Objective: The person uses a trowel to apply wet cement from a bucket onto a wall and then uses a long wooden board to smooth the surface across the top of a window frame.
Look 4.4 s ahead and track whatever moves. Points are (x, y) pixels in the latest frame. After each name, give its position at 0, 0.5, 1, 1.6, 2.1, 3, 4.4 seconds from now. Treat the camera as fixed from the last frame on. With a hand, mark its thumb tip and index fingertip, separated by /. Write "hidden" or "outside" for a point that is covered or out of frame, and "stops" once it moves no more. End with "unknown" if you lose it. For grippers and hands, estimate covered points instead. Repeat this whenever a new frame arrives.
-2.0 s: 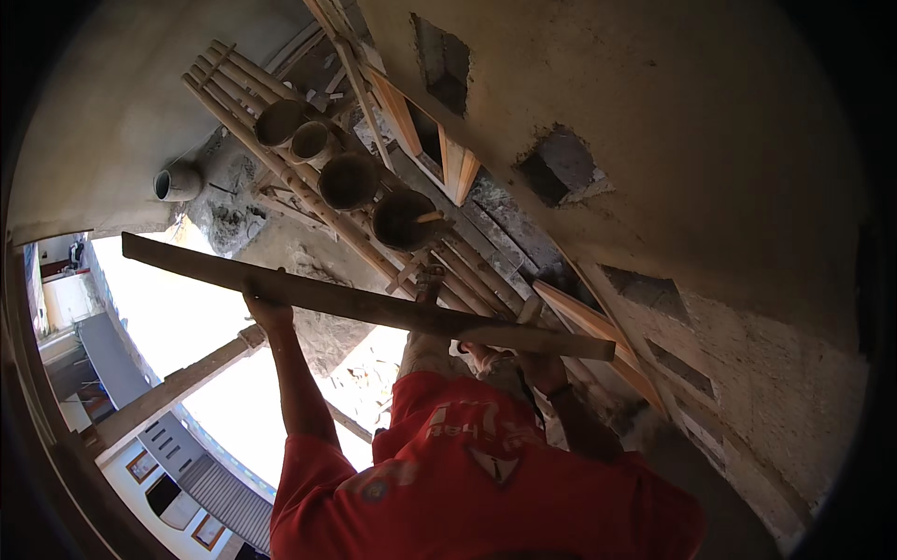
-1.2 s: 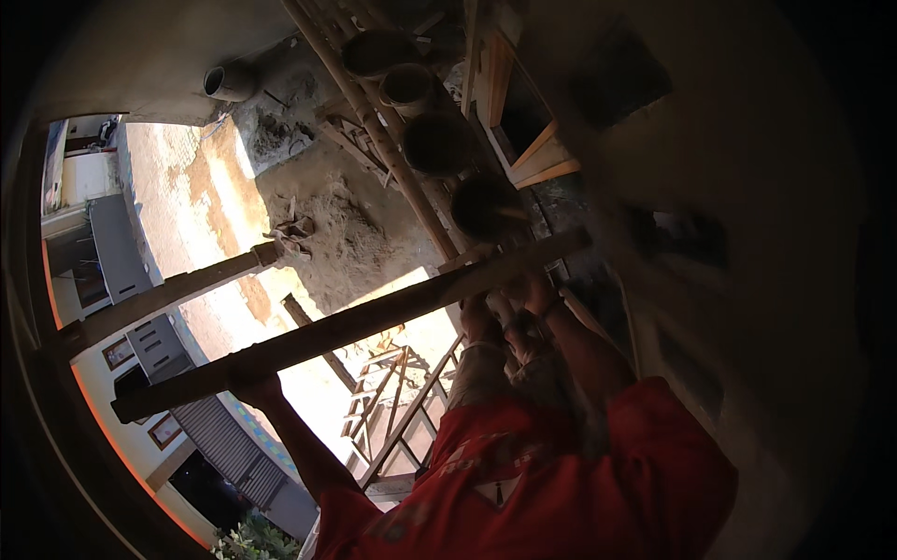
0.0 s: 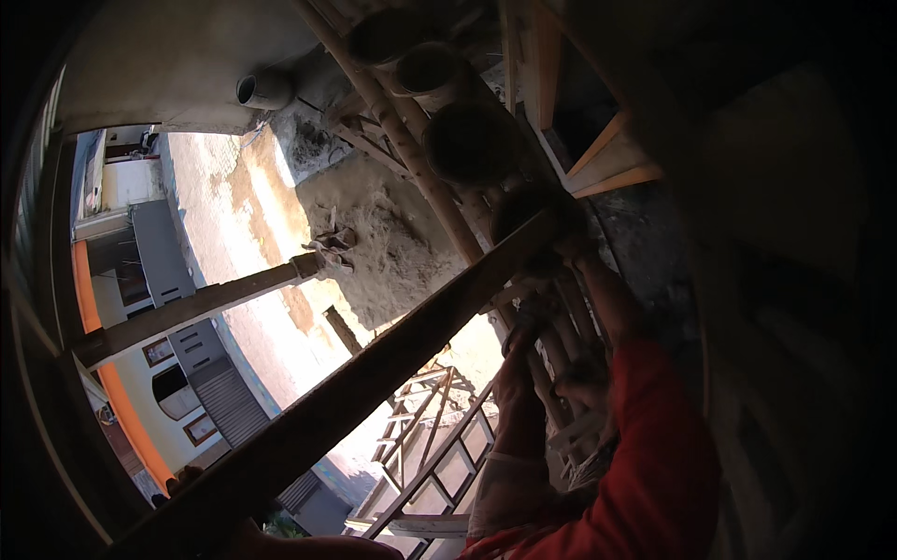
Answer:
long wooden board: (364, 381) (314, 477) (325, 503) (315, 538) outside outside (70, 466)
pointed trowel with wooden handle: (556, 244) (573, 269) (554, 268) (562, 270) (589, 280) (457, 331) hidden
left hand: (167, 536)/(150, 484) outside/(150, 543) outside outside outside (321, 538)/(262, 521) (188, 557)/(159, 497)
right hand: (552, 228)/(555, 213) (588, 283)/(589, 273) (560, 270)/(565, 258) (565, 274)/(569, 257) (610, 406)/(613, 366) (522, 462)/(515, 430) unknown

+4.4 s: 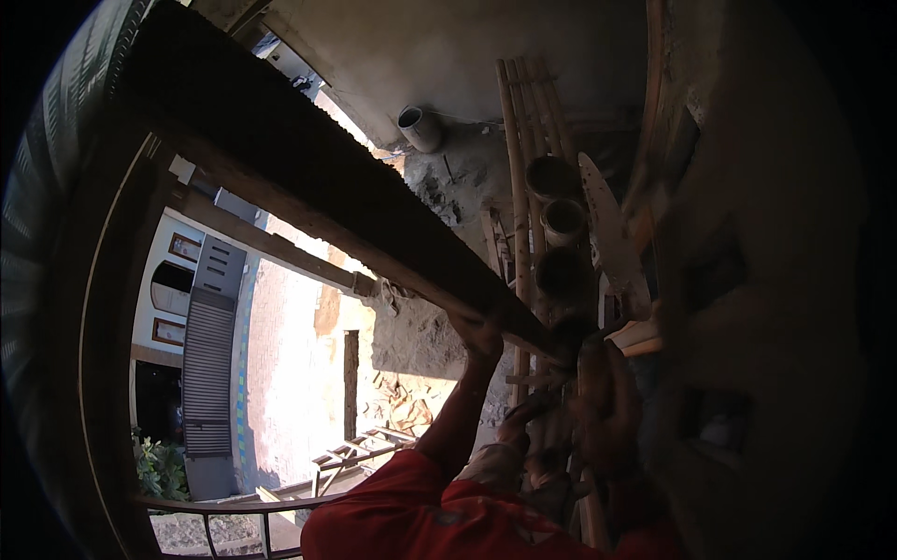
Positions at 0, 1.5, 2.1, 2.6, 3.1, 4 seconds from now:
long wooden board: (392, 238) (445, 254) (447, 282) (473, 262) (457, 245) (445, 222)
pointed trowel with wooden handle: (614, 266) (555, 342) (596, 258) (617, 252) (634, 357) (611, 347)
left hand: (489, 302)/(465, 287) (505, 290)/(471, 280) (471, 264)/(467, 230) (495, 278)/(459, 251) (452, 265)/(485, 244) (537, 278)/(519, 250)
right hand: (583, 397)/(602, 338) (538, 408)/(550, 375) (530, 363)/(566, 318) (546, 359)/(571, 333) (605, 377)/(636, 346) (592, 491)/(609, 434)

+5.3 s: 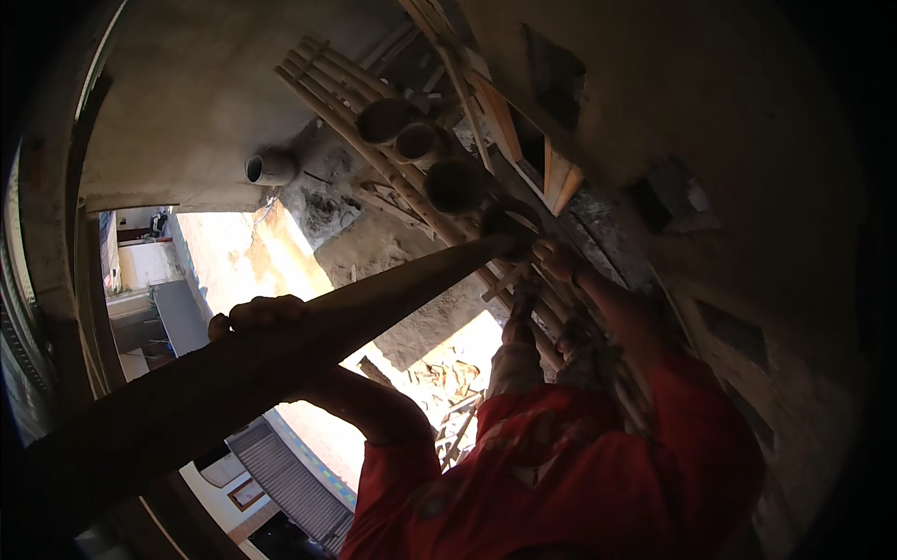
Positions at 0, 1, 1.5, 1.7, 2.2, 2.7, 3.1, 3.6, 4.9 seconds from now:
long wooden board: (308, 340) (441, 251) (668, 272) (803, 392) hidden outside (723, 548) (734, 536) (737, 509)
pointed trowel with wooden handle: (523, 227) (638, 226) (735, 309) (751, 403) (738, 535) (713, 513) (688, 525) (682, 520) (716, 494)
left hand: (223, 389)/(225, 315) (427, 250)/(490, 198) (670, 358)/(674, 326) (693, 424)/(717, 363) (707, 411)/(726, 391) (643, 334)/(643, 313) (643, 327)/(643, 309) (629, 317)/(625, 301) (601, 334)/(592, 313)
right hand: (547, 262)/(541, 244) (569, 333)/(602, 286) (627, 382)/(677, 352) (644, 411)/(680, 399) (689, 512)/(704, 516) (679, 505)/(683, 510) (681, 502)/(681, 510) (690, 490)/(689, 499) (721, 482)/(723, 486)

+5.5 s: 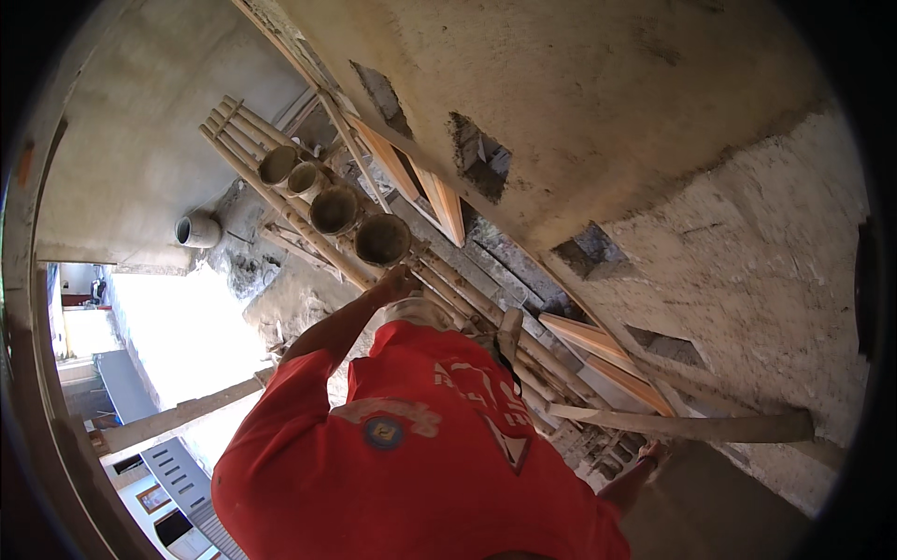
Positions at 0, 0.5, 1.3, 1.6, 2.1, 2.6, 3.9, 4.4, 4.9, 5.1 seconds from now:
pointed trowel with wooden handle: (650, 447) (617, 409) (524, 314) (518, 349) hidden hidden hidden hidden hidden hidden
small white cement-stained bucket: (307, 179) (307, 179) (307, 179) (307, 179) (307, 179) (307, 179) (292, 189) (278, 210) (289, 231) (299, 243)
left hand: (419, 285)/(410, 279) (394, 298)/(386, 310) (331, 308)/(325, 300) (331, 289)/(334, 299) (318, 225)/(309, 229) (319, 179)/(309, 183) (300, 195)/(287, 199) (260, 220)/(270, 233) (276, 244)/(271, 242) (283, 256)/(282, 249)
right hand: (647, 445)/(655, 445) (567, 438)/(566, 438) (522, 336)/(522, 349) (512, 346)/(517, 360) (511, 313)/(518, 309) (504, 300)/(515, 294) (516, 333)/(525, 333) (508, 320)/(514, 319) (498, 294)/(504, 289) (494, 289)/(500, 283)

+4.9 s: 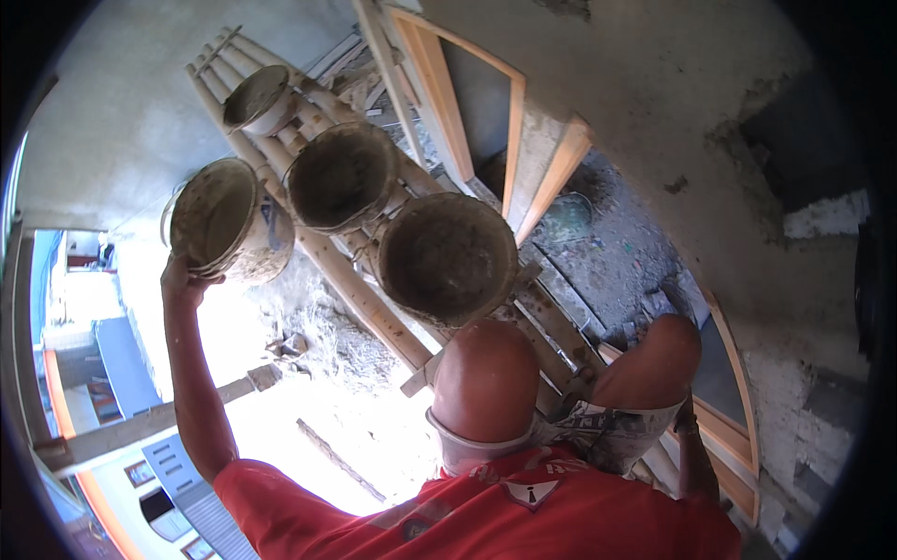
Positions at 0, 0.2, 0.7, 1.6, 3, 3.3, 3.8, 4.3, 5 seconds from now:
pointed trowel with wooden handle: hidden hidden hidden (719, 427) (469, 261) (451, 254) (450, 242) (449, 230) (454, 268)
small white cement-stained bucket: (230, 221) (236, 257) (325, 299) (355, 292) (320, 340) (329, 330) (325, 311) (321, 291) (309, 313)
left hand: (198, 252)/(195, 245) (197, 290)/(202, 269) (270, 294)/(264, 291) (297, 276)/(295, 286) (281, 359)/(279, 350) (295, 386)/(289, 379) (312, 344)/(299, 337) (307, 346)/(297, 339) (291, 348)/(290, 341)
right hand: (656, 386)/(661, 374) (652, 376)/(656, 362) (645, 360)/(646, 347) (638, 351)/(638, 337) (492, 273)/(480, 264) (475, 269)/(471, 266) (460, 305)/(471, 295) (474, 237)/(475, 229) (490, 284)/(495, 279)

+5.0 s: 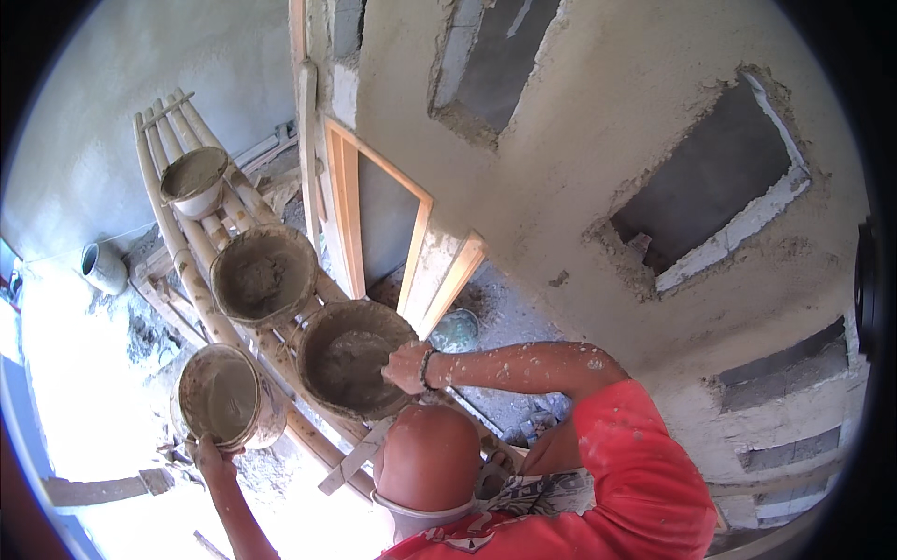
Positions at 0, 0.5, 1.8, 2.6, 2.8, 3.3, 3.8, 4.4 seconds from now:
pointed trowel with wooden handle: (370, 365) (362, 362) (369, 329) (363, 346) (367, 326) (365, 384) (366, 350) (360, 336)
small white cement-stained bucket: (228, 399) (199, 350) (201, 230) stops
left hand: (209, 431)/(207, 425) (179, 377)/(184, 370) (204, 260)/(193, 257) (185, 259)/(160, 259) (229, 356)/(200, 351) (354, 415)/(348, 405) (347, 405)/(355, 401) (348, 406)/(355, 404)
right hand: (403, 379)/(406, 376) (392, 371)/(391, 365) (396, 338)/(395, 332) (388, 350)/(384, 345) (386, 334)/(389, 331) (403, 386)/(401, 389) (387, 366)/(388, 360) (388, 350)/(387, 346)

